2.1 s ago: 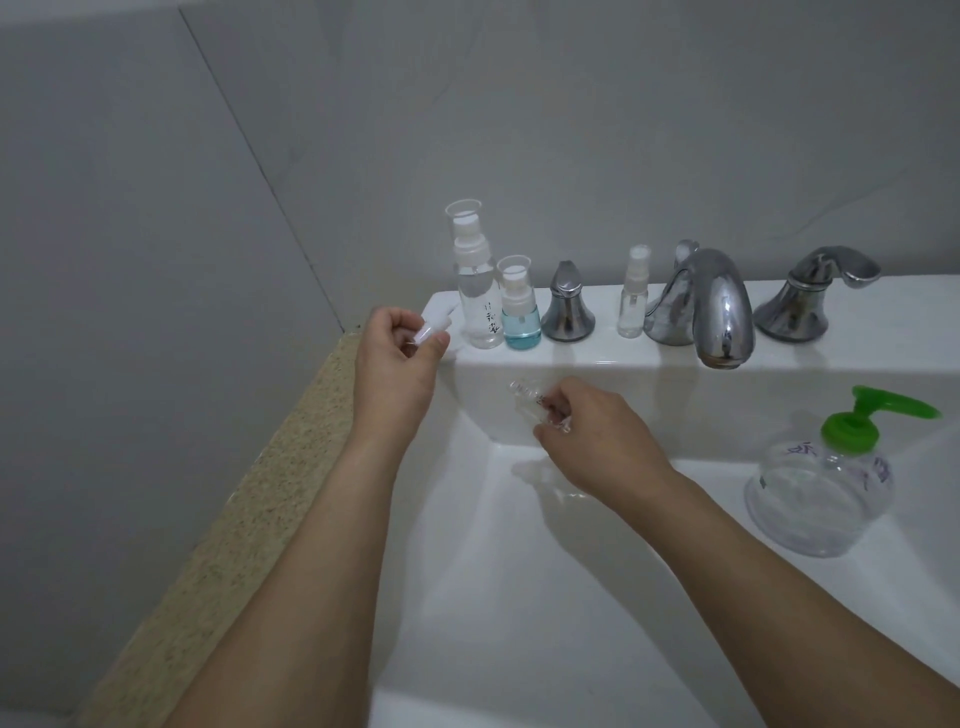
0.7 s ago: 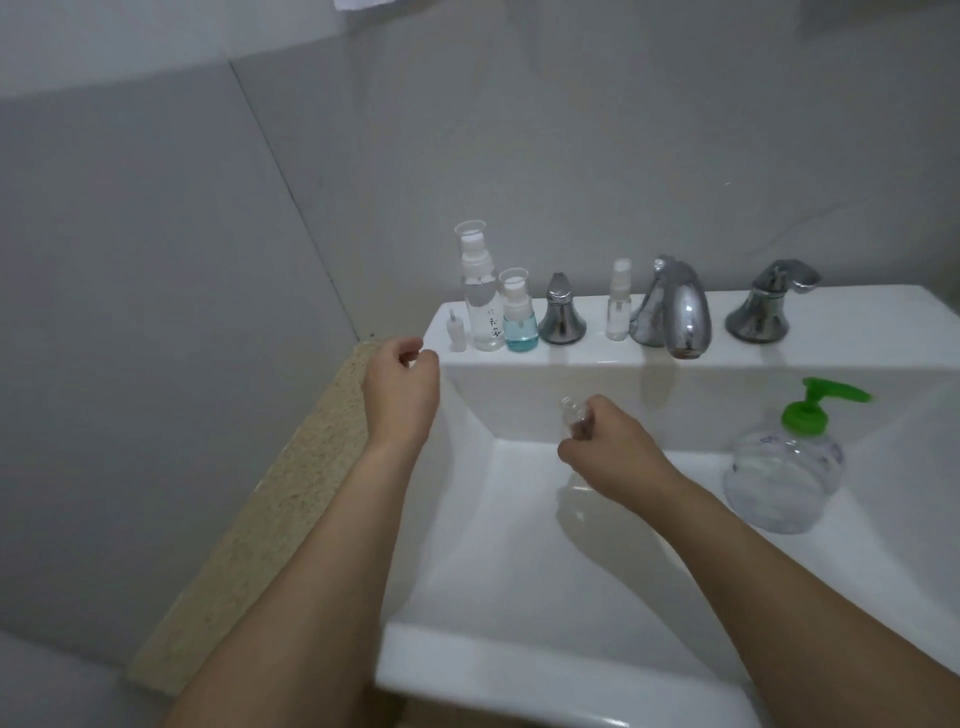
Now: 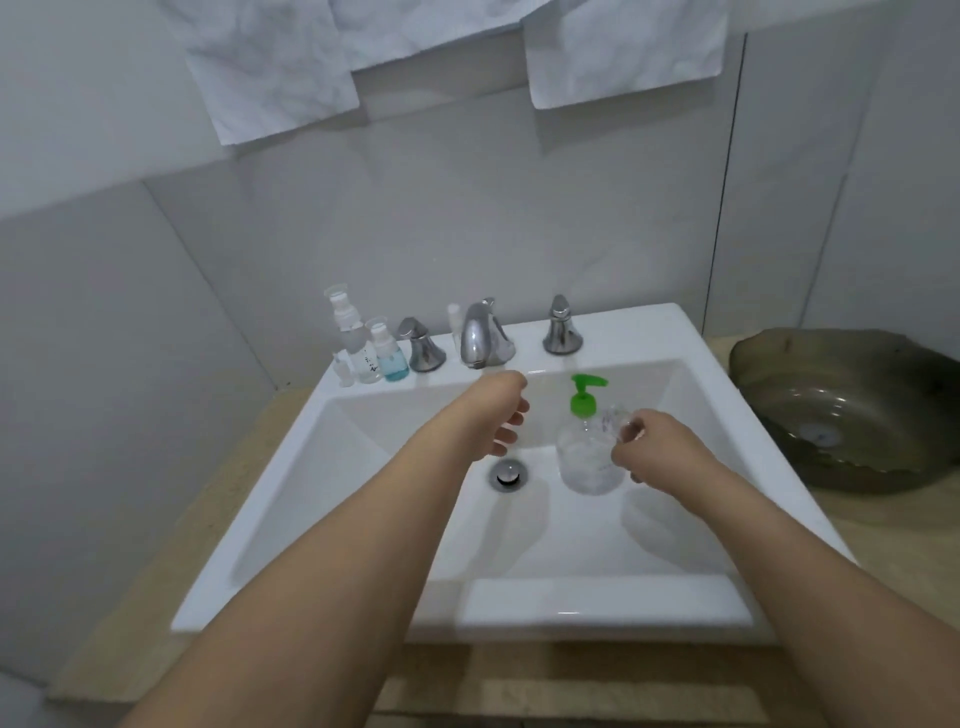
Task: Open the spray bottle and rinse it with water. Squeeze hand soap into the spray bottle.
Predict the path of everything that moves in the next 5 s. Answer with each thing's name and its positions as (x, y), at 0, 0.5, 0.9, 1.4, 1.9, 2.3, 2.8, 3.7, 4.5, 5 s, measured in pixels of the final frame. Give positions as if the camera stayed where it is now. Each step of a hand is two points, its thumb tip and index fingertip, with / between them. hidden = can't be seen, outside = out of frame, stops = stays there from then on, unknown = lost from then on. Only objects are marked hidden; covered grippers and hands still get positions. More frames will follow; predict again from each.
small clear spray bottle: (621, 425) (620, 410) (614, 401) (621, 408) (621, 397) (621, 396) (620, 408) (613, 411) (615, 399) (615, 411)
left hand: (518, 387)/(527, 415) (565, 370)/(562, 422) (571, 361)/(572, 409) (575, 392)/(585, 414) (584, 375)/(581, 407) (589, 385)/(586, 415) (581, 397)/(583, 420) (575, 406)/(585, 422) (578, 389)/(586, 417) (574, 403)/(578, 424)
right hand: (619, 452)/(622, 446) (620, 420)/(624, 418) (620, 412)/(617, 400) (626, 414)/(624, 414) (625, 412)/(619, 404) (625, 409)/(618, 404) (624, 418)/(618, 415) (614, 425)/(620, 428) (610, 417)/(618, 414) (617, 424)/(619, 424)

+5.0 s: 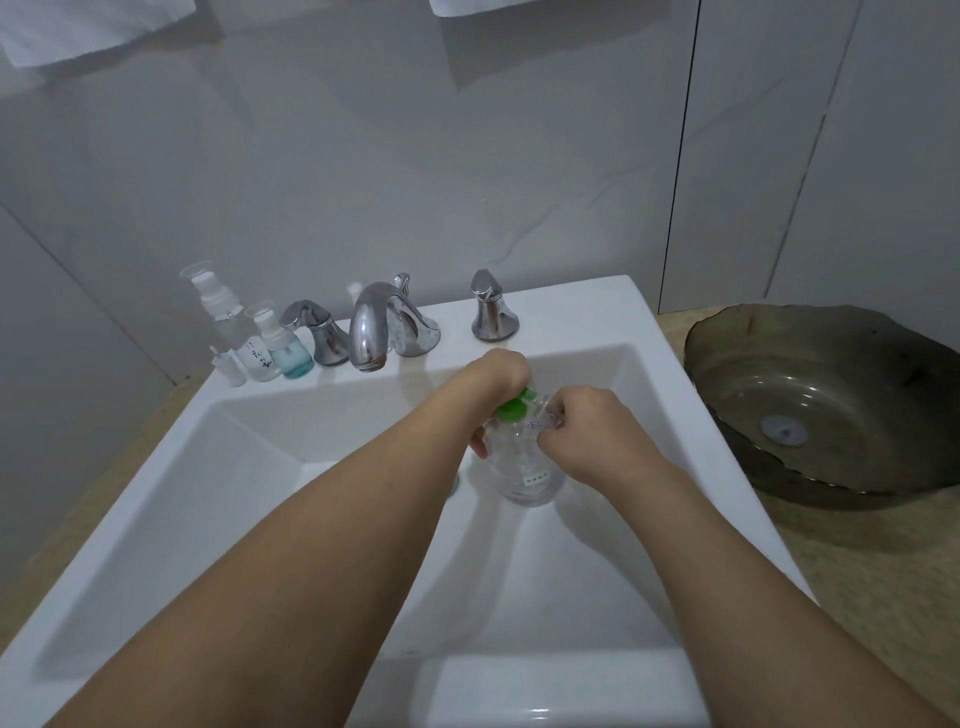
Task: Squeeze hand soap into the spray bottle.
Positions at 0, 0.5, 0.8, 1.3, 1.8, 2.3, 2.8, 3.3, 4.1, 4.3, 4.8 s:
left hand: (503, 401)/(510, 424) (512, 373)/(515, 407) (506, 384)/(517, 415) (505, 399)/(511, 423) (521, 373)/(511, 409) (505, 397)/(518, 422) (519, 384)/(522, 415) (508, 379)/(522, 413) (525, 376)/(519, 407) (525, 379)/(528, 413) (506, 395)/(509, 419)
right hand: (551, 428)/(553, 429) (548, 417)/(555, 415) (547, 419)/(556, 419) (549, 428)/(558, 431) (552, 415)/(554, 413) (551, 424)/(562, 425) (555, 416)/(555, 418) (553, 410)/(553, 407) (551, 406)/(547, 403) (548, 409)/(548, 402) (554, 420)/(554, 418)

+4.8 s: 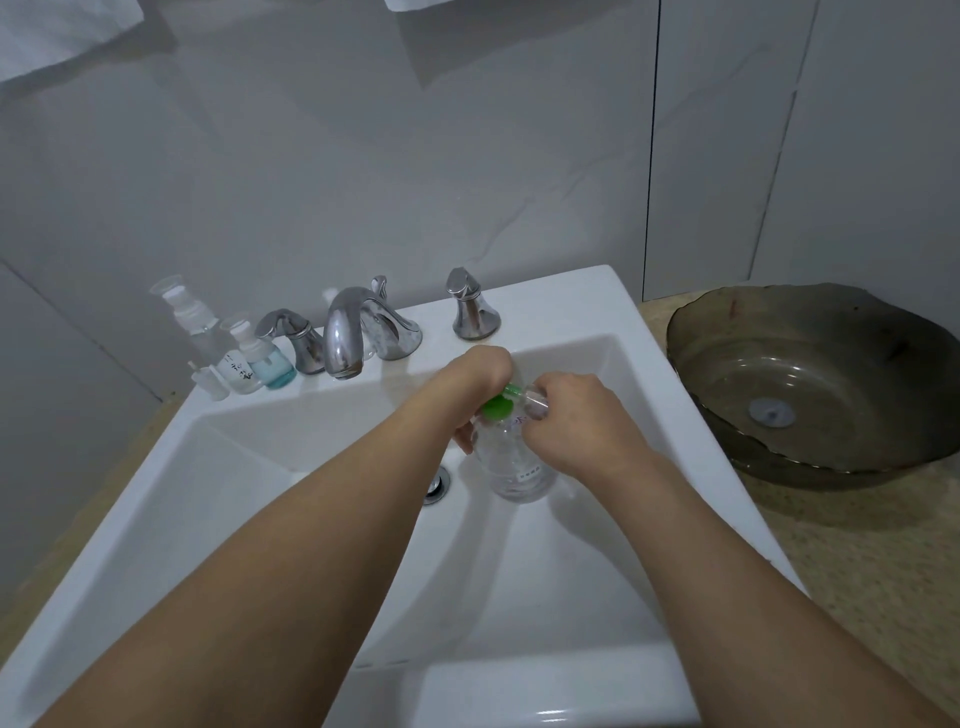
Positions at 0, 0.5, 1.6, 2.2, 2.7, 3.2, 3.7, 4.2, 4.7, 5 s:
left hand: (490, 393)/(496, 417) (505, 371)/(504, 407) (498, 382)/(500, 413) (513, 382)/(515, 413) (493, 395)/(498, 416) (511, 371)/(501, 403) (494, 393)/(499, 419) (494, 389)/(498, 415) (510, 369)/(505, 410) (491, 387)/(502, 416)

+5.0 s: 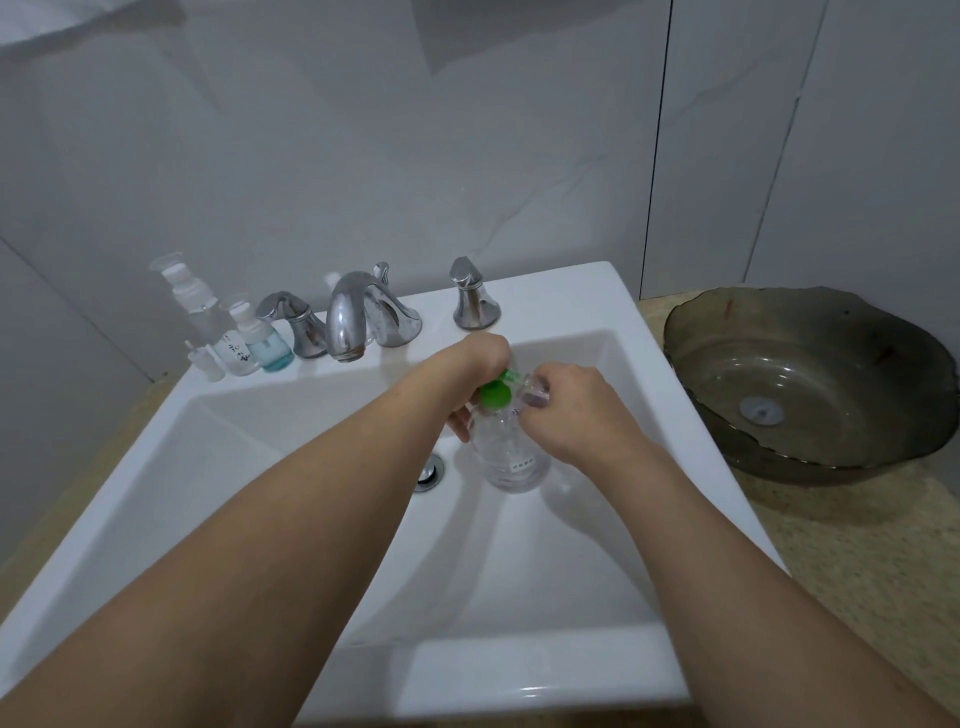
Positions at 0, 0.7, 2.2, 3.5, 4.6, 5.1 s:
left hand: (490, 377)/(499, 406) (497, 372)/(501, 405) (506, 363)/(502, 402) (505, 370)/(501, 403) (487, 383)/(495, 409) (502, 370)/(506, 404)
right hand: (532, 403)/(537, 406) (528, 400)/(531, 400) (520, 399)/(520, 390) (520, 398)/(518, 389) (523, 410)/(529, 409) (527, 400)/(529, 396)

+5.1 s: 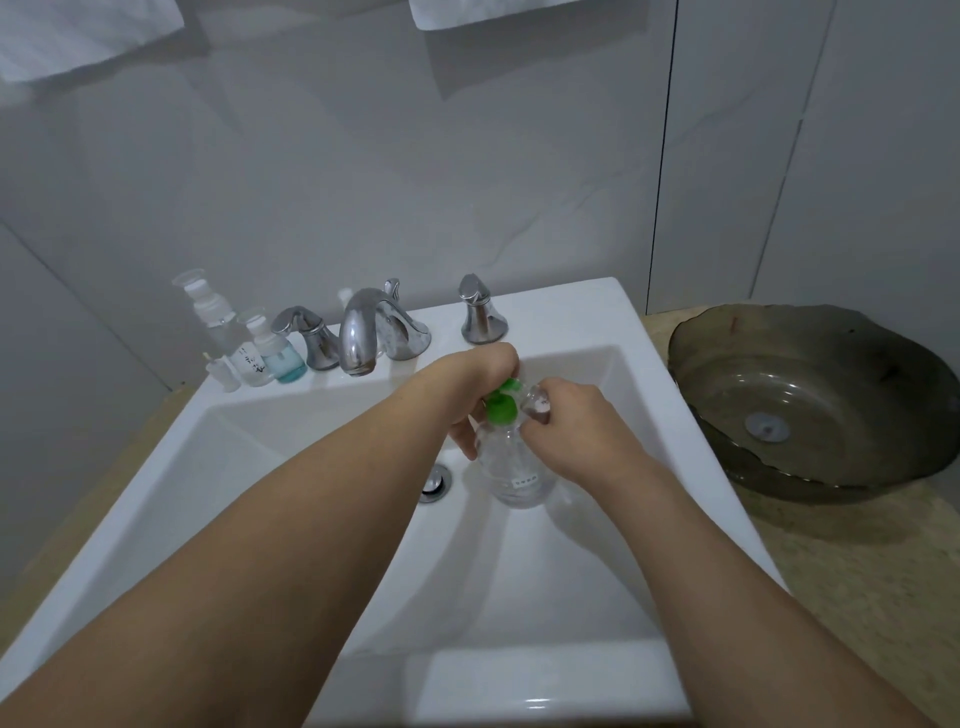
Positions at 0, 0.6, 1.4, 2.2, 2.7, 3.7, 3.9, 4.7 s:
left hand: (507, 386)/(512, 419) (497, 398)/(504, 424) (498, 398)/(510, 426) (516, 376)/(504, 417) (490, 387)/(509, 411) (507, 386)/(508, 423) (496, 391)/(508, 421) (491, 398)/(502, 423)

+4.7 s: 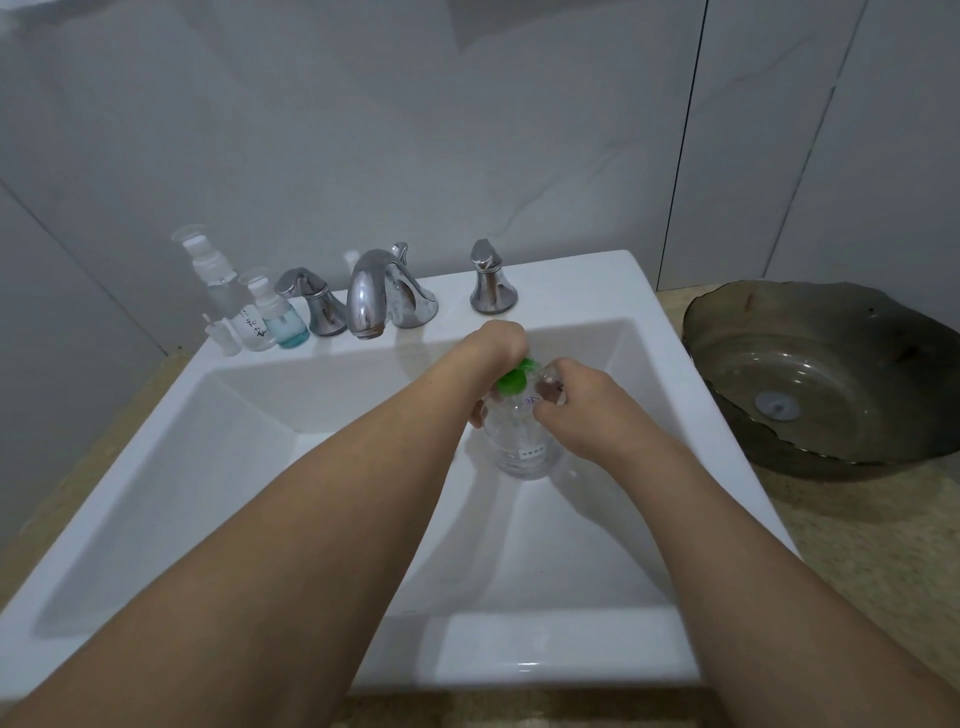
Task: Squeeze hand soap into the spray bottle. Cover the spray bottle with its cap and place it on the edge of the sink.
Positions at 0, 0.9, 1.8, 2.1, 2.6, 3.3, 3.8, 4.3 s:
small clear spray bottle: (550, 386) (561, 396) (365, 403) (292, 393) (301, 397) (311, 397) (323, 400) (311, 401)
white spray nozzle cap: (222, 335) (222, 335) (222, 335) (222, 335) (222, 335) (209, 331) (249, 372) (279, 381)
left hand: (500, 368)/(511, 394) (507, 300)/(507, 344) (263, 409)/(272, 423) (212, 380)/(223, 374) (219, 342)/(202, 328) (207, 331)/(208, 357) (243, 364)/(244, 365) (273, 371)/(266, 384)
right hand: (539, 398)/(543, 389) (526, 398)/(542, 381) (327, 413)/(351, 408) (254, 402)/(276, 399) (275, 410)/(294, 410) (285, 409)/(304, 409) (307, 416)/(318, 413) (295, 416)/(302, 406)

